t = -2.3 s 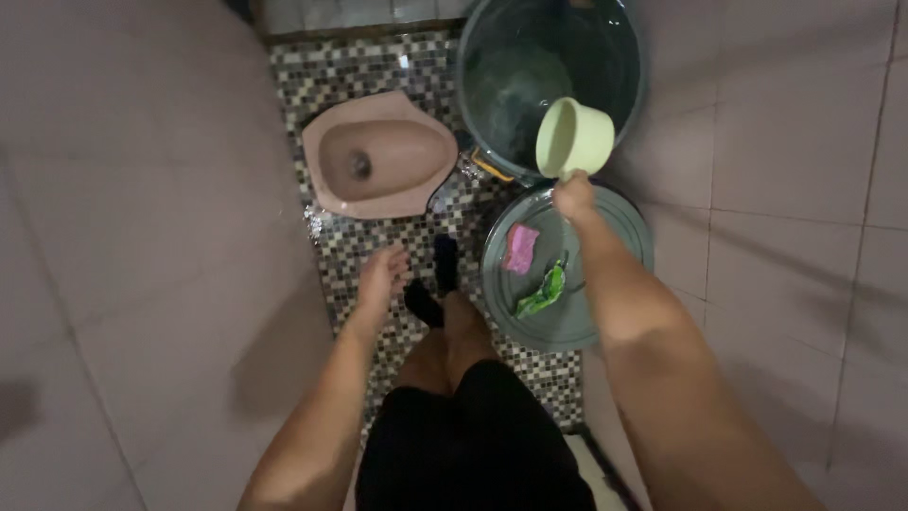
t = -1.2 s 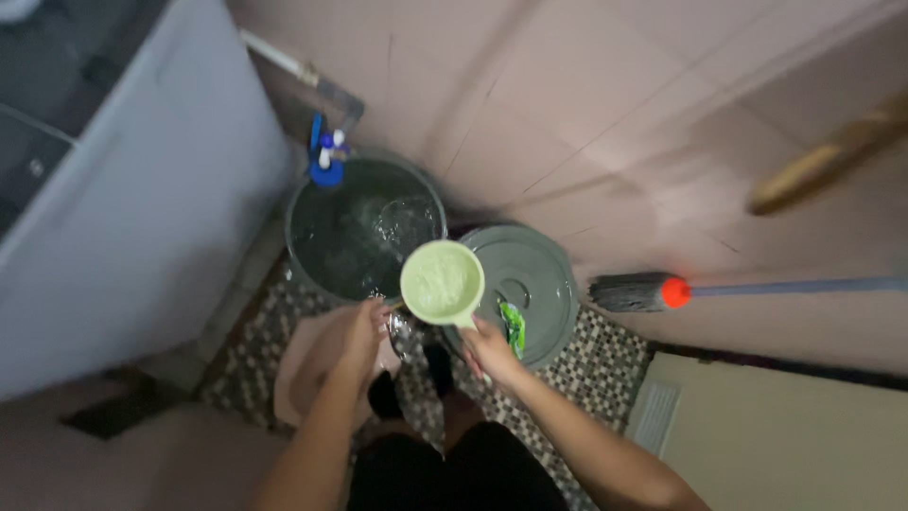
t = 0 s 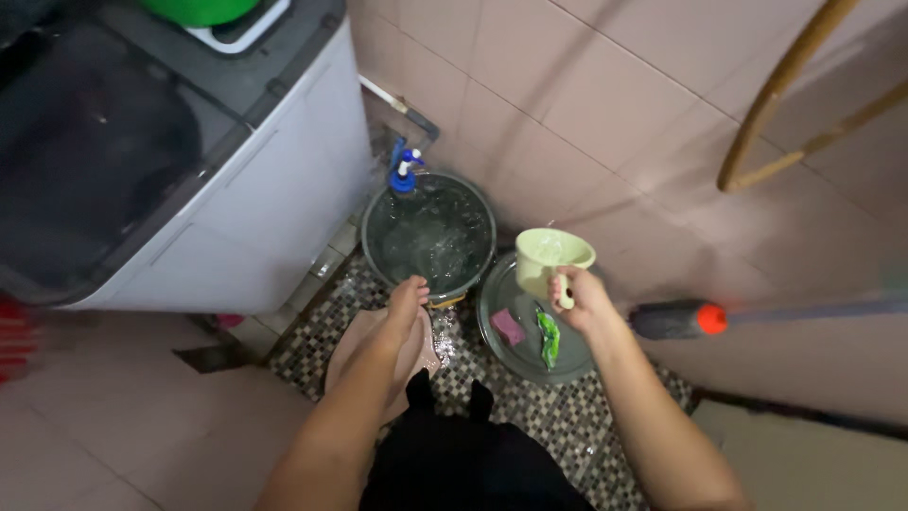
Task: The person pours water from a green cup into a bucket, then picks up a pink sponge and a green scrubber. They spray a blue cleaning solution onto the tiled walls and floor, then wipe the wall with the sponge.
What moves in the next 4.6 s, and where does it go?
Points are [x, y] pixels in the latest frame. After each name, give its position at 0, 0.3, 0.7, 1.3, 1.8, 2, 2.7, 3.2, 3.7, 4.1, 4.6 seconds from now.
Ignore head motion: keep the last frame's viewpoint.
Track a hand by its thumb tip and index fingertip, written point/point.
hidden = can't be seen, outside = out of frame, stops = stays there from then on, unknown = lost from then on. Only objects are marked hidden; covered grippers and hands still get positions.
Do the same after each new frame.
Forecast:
light green water dipper: [552, 261] [568, 218] [658, 230] [518, 281] [457, 263] [451, 257] [528, 237] [788, 267] [779, 483] outside [774, 480]
left hand: [419, 281]/[425, 283] [462, 276]/[468, 278] [478, 273]/[482, 276] [435, 293]/[439, 294] [382, 301]/[393, 302] [369, 290]/[378, 295] [439, 253]/[443, 260] [587, 247]/[590, 253] [674, 320]/[672, 326] [743, 340]/[739, 345] [726, 333]/[719, 337]
right hand: [559, 269]/[554, 272] [593, 240]/[590, 249] [666, 251]/[658, 252] [526, 312]/[519, 310] [458, 294]/[464, 289] [450, 294]/[455, 290] [528, 266]/[520, 269] [766, 290]/[751, 296] [778, 483]/[789, 481] outside [776, 479]/[777, 474]

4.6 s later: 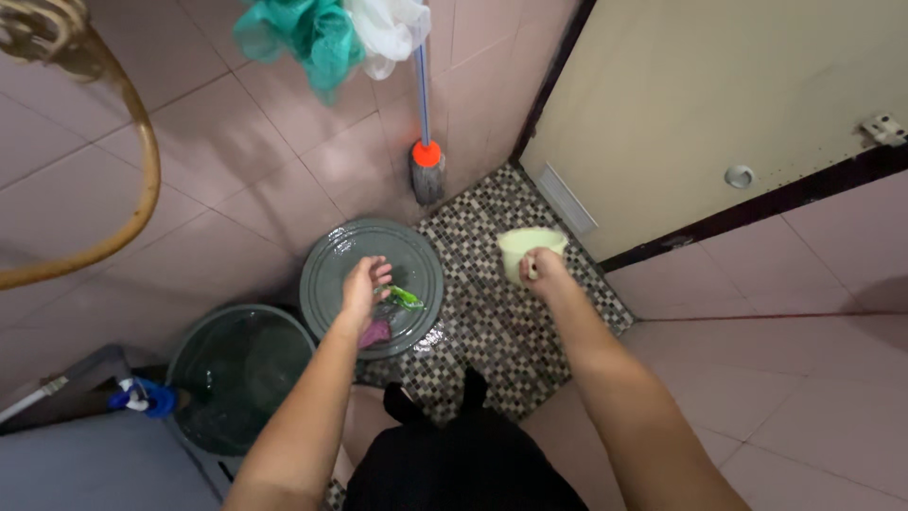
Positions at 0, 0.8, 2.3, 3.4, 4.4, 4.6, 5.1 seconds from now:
light green water dipper: [529, 250] [350, 331] outside [579, 174] [622, 144] [651, 44] [653, 246]
left hand: [373, 259]/[384, 258] [347, 367]/[368, 371] outside [443, 314]/[455, 315] [481, 260]/[493, 265] [471, 269]/[482, 272] [536, 271]/[546, 276]
right hand: [527, 248]/[526, 244] [382, 347]/[380, 364] [274, 505]/outside [582, 199]/[577, 217] [624, 146]/[612, 143] [649, 52]/[640, 57] [654, 255]/[651, 247]

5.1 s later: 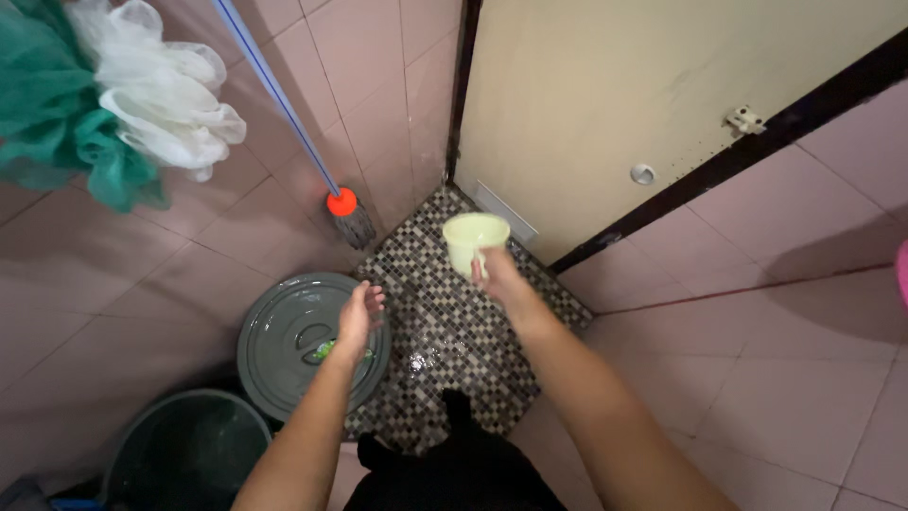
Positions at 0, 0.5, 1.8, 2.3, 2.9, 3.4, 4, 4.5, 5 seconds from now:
light green water dipper: [475, 241] [515, 224] outside outside outside outside stops
pink sponge: [293, 445] [293, 445] [293, 445] [293, 445] [293, 445] [293, 445] [293, 445] outside outside
green soap packet: [325, 349] [325, 349] [325, 349] [325, 349] [325, 349] [325, 349] outside outside outside
left hand: [365, 284]/[381, 288] [365, 309]/[381, 313] outside outside outside outside outside outside outside
right hand: [482, 249]/[480, 243] [528, 213]/[525, 214] outside outside outside outside outside outside outside

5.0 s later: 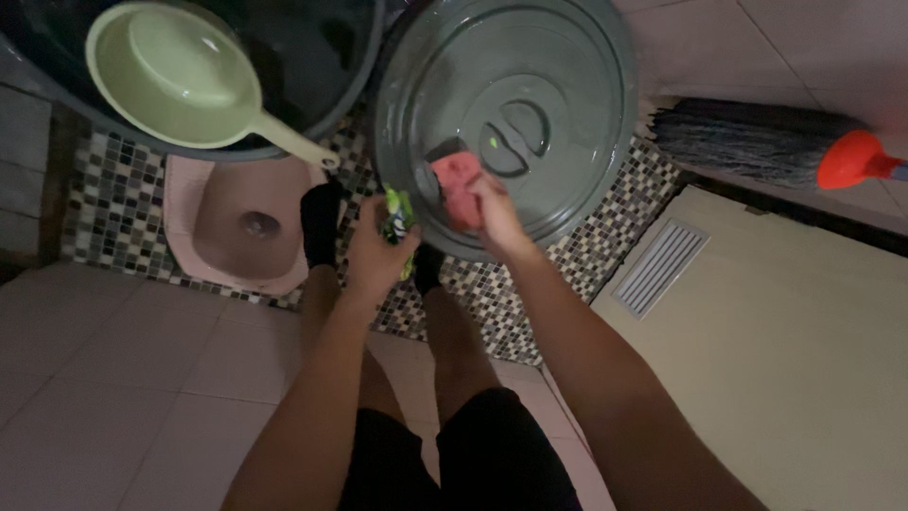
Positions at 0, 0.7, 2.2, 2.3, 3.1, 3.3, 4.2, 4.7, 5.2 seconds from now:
pink sponge: [458, 189] [495, 134] [485, 285] [474, 294] [447, 421] [495, 345] [616, 221] [671, 317] [773, 237]
green soap packet: [397, 224] [416, 217] [380, 277] [359, 278] [397, 309] [439, 293] [434, 204] [482, 122] [473, 140]
left hand: [419, 225]/[393, 196] [430, 232]/[406, 196] [398, 301]/[364, 258] [380, 296]/[357, 281] [409, 431]/[355, 375] [481, 426]/[390, 352] [511, 251]/[472, 181] [507, 137]/[485, 109] [727, 145]/[707, 163]
right hand: [470, 183]/[456, 168] [512, 152]/[499, 122] [467, 261]/[449, 271] [479, 274]/[443, 264] [478, 409]/[403, 304] [505, 339]/[460, 249] [616, 224]/[610, 171] [683, 327]/[673, 287] [786, 250]/[770, 213]

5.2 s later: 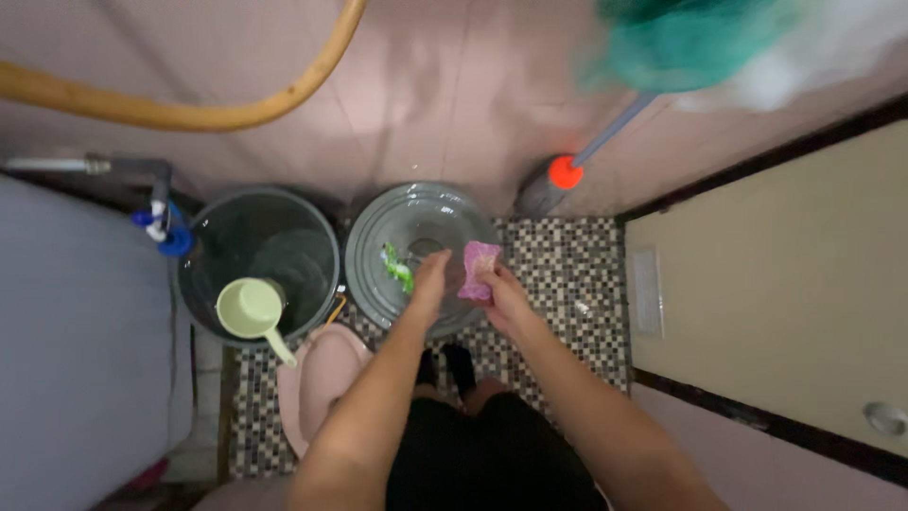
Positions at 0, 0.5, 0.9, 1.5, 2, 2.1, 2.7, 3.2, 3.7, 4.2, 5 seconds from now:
pink sponge: [480, 271] [649, 186] [655, 167] [578, 245] [462, 348] [440, 369] [389, 374] [370, 420] [346, 478] stops
blue cleaner bottle with orange label: hidden outside outside outside outside [547, 88] [444, 321] [399, 363] [365, 479] [357, 449] [352, 435]
orange bottle cap: hidden hidden hidden hidden hidden [871, 12] [412, 314] [354, 365] outside outside outside
left hand: [445, 256]/[454, 261] [595, 164]/[592, 165] [556, 136]/[556, 134] [486, 201]/[486, 194] [418, 318]/[415, 310] [412, 349]/[408, 343] [396, 367]/[394, 369] [398, 387]/[370, 380] [347, 477]/[345, 483] [328, 473]/[332, 470] [335, 456]/[325, 470]
right hand: [480, 274]/[474, 264] [605, 169]/[606, 158] unknown

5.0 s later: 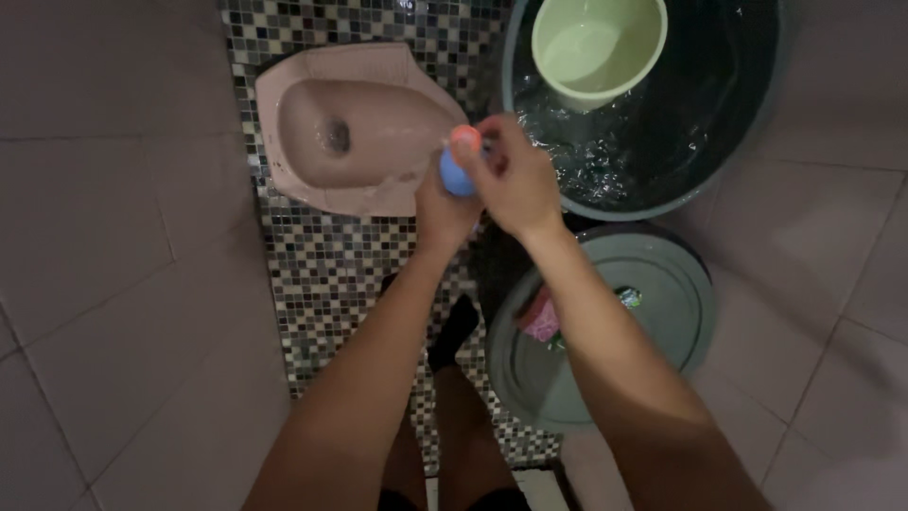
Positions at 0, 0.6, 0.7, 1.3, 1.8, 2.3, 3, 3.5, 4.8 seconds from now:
blue cleaner bottle with orange label: [458, 172] [454, 207] [469, 216] [468, 220] [475, 227] [470, 227] [362, 261] [229, 267] [435, 76]
orange bottle cap: [465, 142] [502, 198] [506, 215] [522, 226] [538, 239] [602, 219] [571, 261] [571, 261] hidden
left hand: [491, 179]/[462, 154] [487, 222]/[475, 184] [488, 241]/[483, 195] [490, 242]/[489, 208] [498, 250]/[498, 209] [488, 247]/[478, 207] [377, 245]/[369, 238] [235, 238]/[226, 228] [449, 60]/[439, 62]
right hand: [466, 150]/[485, 140] [486, 182]/[496, 180] [485, 200]/[492, 188] [510, 236]/[504, 223] [518, 245]/[517, 229] [585, 216]/[593, 206] [388, 301]/[394, 248] [310, 260]/[307, 240] [485, 70]/[472, 79]

